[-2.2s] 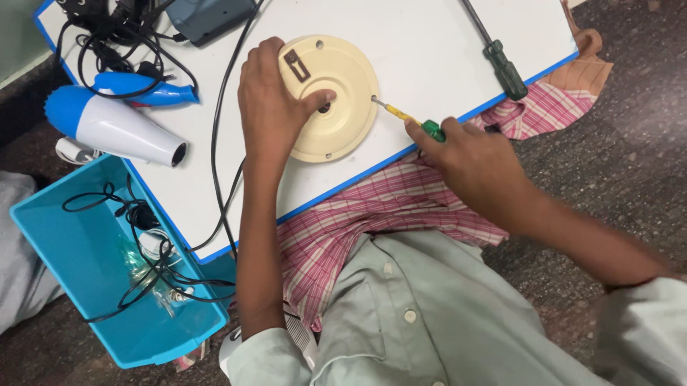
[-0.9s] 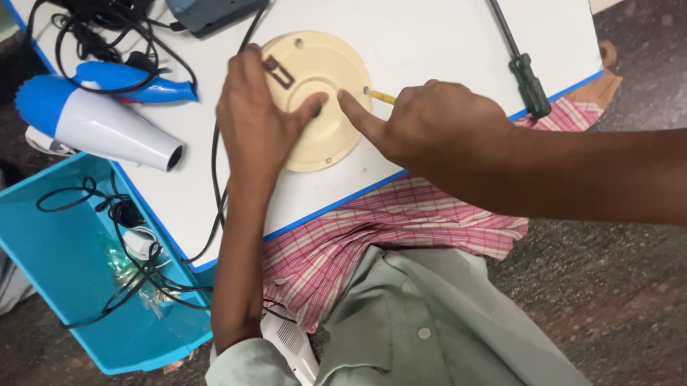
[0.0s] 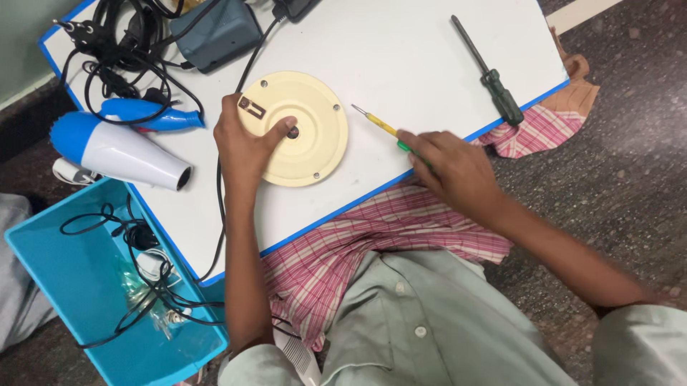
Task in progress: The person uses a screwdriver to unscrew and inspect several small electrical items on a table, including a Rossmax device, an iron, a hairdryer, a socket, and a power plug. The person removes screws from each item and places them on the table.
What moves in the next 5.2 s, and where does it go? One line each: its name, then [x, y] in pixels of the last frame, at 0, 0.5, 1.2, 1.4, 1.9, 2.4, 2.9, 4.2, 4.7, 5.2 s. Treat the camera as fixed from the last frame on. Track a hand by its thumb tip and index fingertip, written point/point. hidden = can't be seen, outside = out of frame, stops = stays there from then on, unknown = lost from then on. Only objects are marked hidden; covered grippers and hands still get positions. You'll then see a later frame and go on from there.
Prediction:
round pink and cream extension socket reel: [292, 129] [298, 131] [307, 132] [297, 137] [301, 128] [300, 138] [298, 138] [303, 142] [316, 138] [308, 141]
green screwdriver with yellow shaft: [405, 142] [401, 143] [385, 123] [365, 124] [371, 115] [395, 150] [402, 137] [361, 120] [391, 121] [395, 126]
left hand: [296, 120]/[249, 101] [302, 125]/[250, 102] [307, 133]/[250, 102] [302, 131]/[245, 103] [308, 126]/[251, 89] [302, 131]/[244, 107] [301, 131]/[245, 109] [305, 137]/[250, 110] [314, 132]/[262, 100] [311, 134]/[260, 102]
right hand: [411, 164]/[407, 133] [409, 157]/[402, 126] [414, 144]/[386, 117] [407, 141]/[382, 114] [382, 124]/[376, 95] [400, 157]/[392, 133] [421, 161]/[399, 131] [406, 143]/[404, 139] [387, 130]/[390, 117] [401, 129]/[407, 123]

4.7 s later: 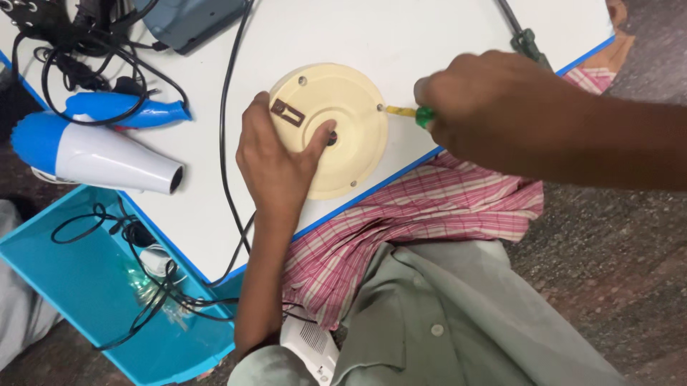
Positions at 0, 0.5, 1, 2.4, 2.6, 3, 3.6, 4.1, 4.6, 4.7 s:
round pink and cream extension socket reel: [327, 131] [319, 136] [312, 137] [319, 133] [313, 131] [285, 89] [337, 117] [335, 108] [33, 347] [22, 382]
green screwdriver with yellow shaft: [425, 116] [424, 115] [440, 188] [424, 101] [447, 109] [474, 162] [467, 125] [421, 55] [299, 144] [317, 143]
left hand: [327, 128]/[263, 97] [324, 130]/[261, 101] [315, 129]/[257, 108] [318, 128]/[253, 105] [316, 124]/[245, 104] [307, 127]/[263, 90] [301, 183]/[261, 159] [320, 114]/[296, 123] [60, 374]/outside outside
right hand: [422, 127]/[423, 111] [434, 121]/[436, 109] [445, 194]/[431, 171] [438, 108]/[428, 85] [448, 101]/[431, 88] [477, 175]/[481, 150] [462, 142]/[473, 109] [409, 82]/[418, 39] [299, 178]/[296, 125] [315, 173]/[314, 128]

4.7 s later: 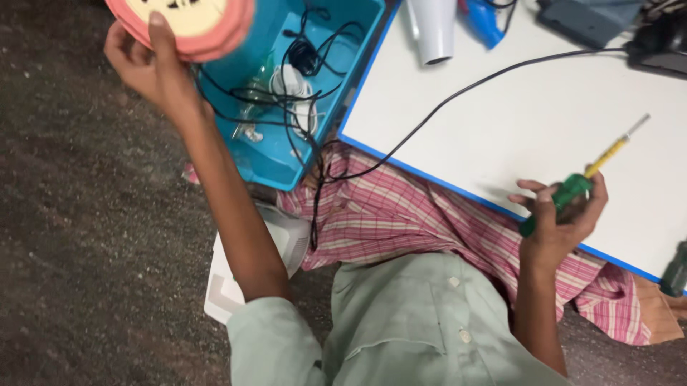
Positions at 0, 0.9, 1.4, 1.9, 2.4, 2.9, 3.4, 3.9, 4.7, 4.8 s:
round pink and cream extension socket reel: [180, 11] [322, 94] stops
green screwdriver with yellow shaft: [581, 182] [576, 262] [579, 288] [635, 275] [611, 273] [643, 226] [617, 207] [645, 208] [639, 233] [659, 265]
green flashlight: outside outside outside outside outside outside outside outside [597, 172] [568, 185]
left hand: [166, 28]/[133, 22] [453, 133]/[449, 107] [495, 161]/[496, 140] [490, 167]/[491, 149] [497, 165]/[498, 149] [575, 151]/[587, 140] outside [639, 197]/[630, 160] [542, 156]/[538, 130] [533, 169]/[537, 153]
right hand: [545, 192]/[591, 174] [559, 280]/[603, 262] [596, 325]/[622, 326] [648, 320]/[637, 301] [591, 297]/[630, 265] [599, 240]/[671, 235] [585, 230]/[645, 228] [619, 223]/[665, 221] [614, 256]/[653, 246] [618, 284]/[668, 279]

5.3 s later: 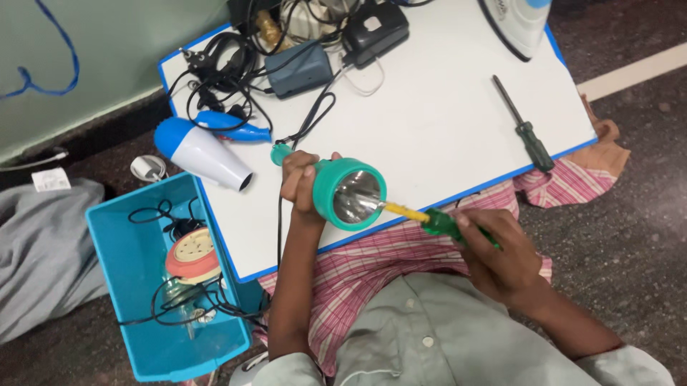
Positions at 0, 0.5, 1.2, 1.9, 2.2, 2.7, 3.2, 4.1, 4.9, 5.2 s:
green screwdriver with yellow shaft: [435, 222] [445, 222] [664, 165] [572, 136] [545, 139] [546, 137] [454, 179] [434, 174] [424, 167] [430, 173]
green flashlight: [327, 184] [332, 180] outside [490, 25] stops
small black two-pin plug adapter: hidden hidden hidden hidden hidden hidden [378, 147] [373, 158] [357, 149] [337, 144]
left hand: [337, 154]/[312, 173] [328, 148]/[318, 169] outside outside outside outside [385, 154]/[379, 128] [374, 164]/[370, 146] [343, 161]/[351, 141] [346, 150]/[335, 134]
right hand: [470, 247]/[470, 225] [473, 244]/[476, 219] [637, 197]/[662, 178] [574, 170]/[589, 149] [549, 172]/[562, 150] [552, 172]/[567, 152] [485, 215]/[503, 192] [463, 191]/[474, 168] [462, 169]/[448, 170] [461, 184]/[460, 173]

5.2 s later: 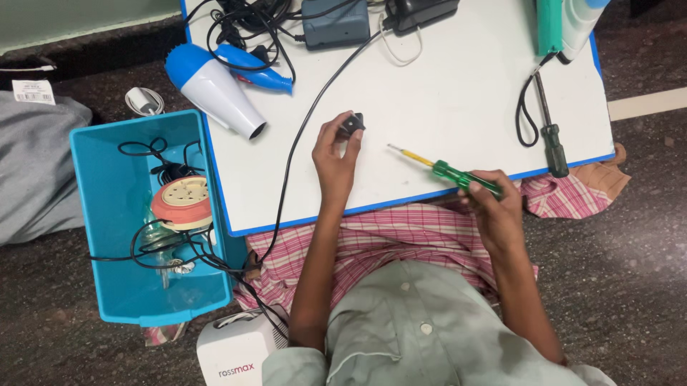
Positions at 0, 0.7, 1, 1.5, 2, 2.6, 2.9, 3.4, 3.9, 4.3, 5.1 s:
green screwdriver with yellow shaft: [442, 169] [425, 173] [425, 176] [453, 258] [421, 159] [406, 159] [397, 151] [401, 126] [485, 198] [445, 173] [397, 180]
small black two-pin plug adapter: [351, 125] [374, 128] [375, 130] [369, 129] [364, 131] [365, 131] [361, 130] [357, 129] [361, 128] stops
left hand: [361, 134]/[350, 114] [376, 137]/[367, 122] [376, 139]/[369, 126] [376, 136]/[368, 119] [368, 139]/[363, 122] [367, 139]/[361, 120] [363, 135]/[358, 120] [365, 134]/[350, 123] [361, 157]/[361, 110] [373, 148]/[364, 122] [372, 145]/[368, 108]
right hand: [473, 184]/[472, 174] [426, 204]/[439, 172] [434, 208]/[443, 186] [468, 261]/[452, 266] [400, 147]/[416, 140] [381, 146]/[390, 145] [370, 141]/[379, 136] [374, 126]/[388, 124] [483, 208]/[498, 180] [424, 179]/[440, 164] [394, 185]/[381, 169]

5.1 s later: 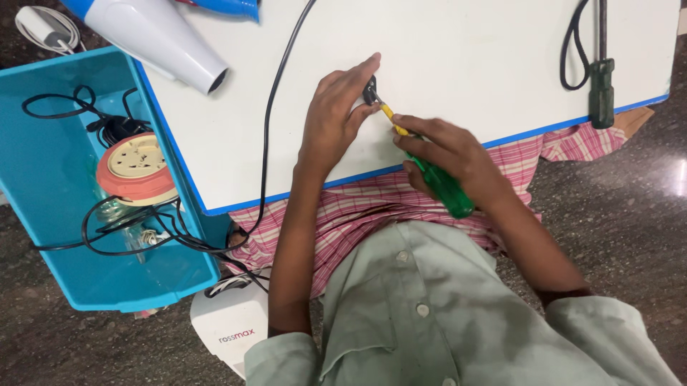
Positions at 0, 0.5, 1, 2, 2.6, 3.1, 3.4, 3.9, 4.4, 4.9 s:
green screwdriver with yellow shaft: [416, 154] [433, 95] [410, 86] [384, 93] [371, 112] [387, 114] [393, 115] [403, 157] [404, 165] [400, 160]
small black two-pin plug adapter: [370, 91] [372, 89] [361, 104] [326, 151] [337, 131] [336, 147] [346, 128] [339, 136] stops
left hand: [380, 107]/[376, 57] [373, 101]/[373, 62] [399, 134]/[399, 63] [426, 74]/[402, 35] [351, 130]/[340, 117] [355, 130]/[343, 115] [359, 132]/[342, 107] [361, 145]/[350, 104] [360, 158]/[346, 119] [354, 149]/[344, 115]
right hand: [411, 159]/[398, 141] [416, 113]/[397, 92] [408, 115]/[402, 101] [410, 78]/[401, 22] [420, 105]/[411, 68] [360, 130]/[365, 120] [410, 124]/[429, 105] [423, 176]/[399, 133] [417, 195]/[392, 158] [429, 189]/[383, 150]

